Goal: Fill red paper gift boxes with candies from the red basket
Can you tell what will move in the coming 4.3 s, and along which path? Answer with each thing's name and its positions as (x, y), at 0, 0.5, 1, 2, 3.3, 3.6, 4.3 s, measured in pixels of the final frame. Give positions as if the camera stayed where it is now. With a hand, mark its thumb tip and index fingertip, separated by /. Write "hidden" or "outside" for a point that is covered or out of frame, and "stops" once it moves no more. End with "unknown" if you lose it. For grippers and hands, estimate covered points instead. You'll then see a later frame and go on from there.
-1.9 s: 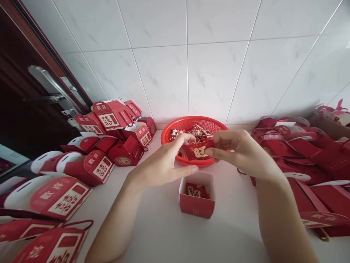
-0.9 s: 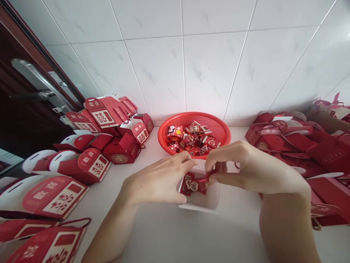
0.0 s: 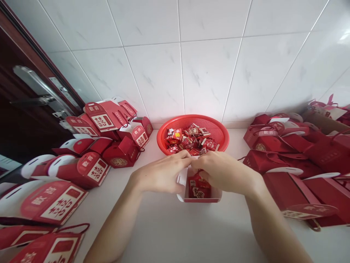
red paper gift box with white label: (201, 186) (199, 183) (200, 184) (198, 188) (201, 193) stops
left hand: (182, 188)/(196, 172) (180, 186)/(196, 170) (182, 187)/(199, 169) (185, 188)/(197, 165) unknown
right hand: (208, 169)/(198, 178) (206, 174)/(200, 183) (200, 178)/(199, 187) (208, 177)/(205, 180) (211, 179)/(206, 160) (210, 182)/(202, 164) (212, 183)/(203, 170)

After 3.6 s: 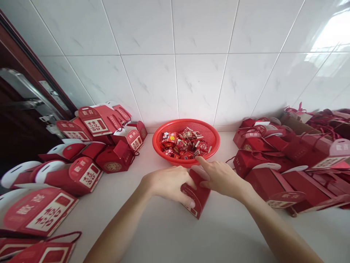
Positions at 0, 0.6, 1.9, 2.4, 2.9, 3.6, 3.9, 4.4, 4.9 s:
red paper gift box with white label: (196, 191) (197, 191) (198, 192) (200, 191) (206, 185) (208, 186) (206, 187) (204, 187) (218, 183)
left hand: (196, 210)/(193, 201) (196, 204)/(195, 195) (195, 192)/(189, 186) unknown
right hand: (204, 181)/(196, 165) (206, 181)/(198, 170) (198, 190)/(198, 183) (201, 197)/(201, 183) (212, 195)/(200, 173) (210, 193)/(199, 169) (204, 202)/(204, 176) (202, 195)/(202, 179) (220, 188)/(213, 161)

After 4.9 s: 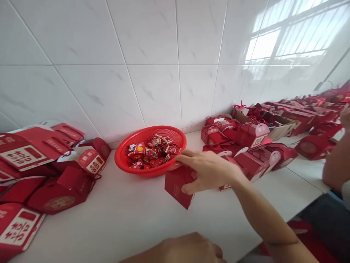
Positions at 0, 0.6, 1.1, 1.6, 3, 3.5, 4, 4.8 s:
red paper gift box with white label: (181, 183) (278, 103) (274, 129) (275, 128) hidden hidden hidden hidden
dark red gift box with gold emblem and cord: (61, 191) (61, 191) (61, 191) (61, 191) (61, 191) (61, 191) (100, 196) (164, 203)
left hand: outside outside outside outside outside (109, 220)/(121, 213) unknown
right hand: (184, 188)/(177, 164) (273, 100)/(290, 87) (264, 122)/(262, 117) unknown

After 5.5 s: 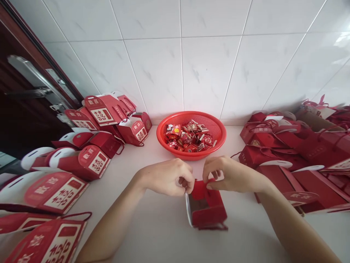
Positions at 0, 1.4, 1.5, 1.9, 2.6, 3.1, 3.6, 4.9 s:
dark red gift box with gold emblem and cord: (206, 205) (197, 184) (197, 184) (196, 182) (195, 188) (194, 185) (192, 183) (191, 184)
left hand: (181, 190)/(188, 199) (189, 189)/(192, 186) (193, 190)/(195, 194) (186, 189)/(198, 168) (184, 200)/(184, 178) (185, 194)/(181, 171) (185, 180)/(185, 164) (183, 141)/(183, 145)
right hand: (209, 186)/(207, 187) (205, 186)/(199, 173) (205, 186)/(196, 170) (209, 182)/(196, 164) (210, 188)/(201, 165) (208, 176)/(200, 161) (207, 162)/(203, 159) (195, 138)/(198, 142)

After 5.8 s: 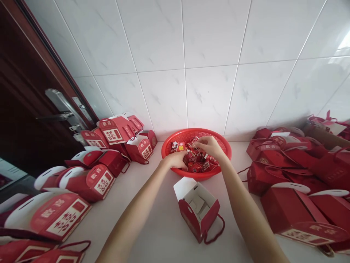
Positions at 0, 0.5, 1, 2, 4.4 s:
left hand: (185, 171)/(188, 157) (184, 174)/(189, 163) (193, 158)/(195, 158) (192, 165)/(192, 162) unknown

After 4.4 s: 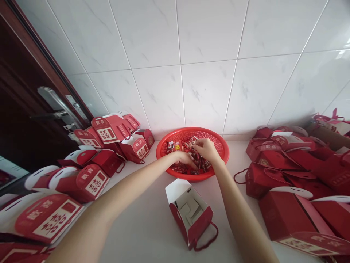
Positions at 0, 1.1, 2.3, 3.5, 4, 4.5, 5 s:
handful of small wrapped candies: (192, 143) (190, 142) (207, 138) stops
right hand: (194, 146)/(193, 149) (193, 144)/(193, 146) (207, 135)/(209, 137) (207, 135)/(207, 135) stops

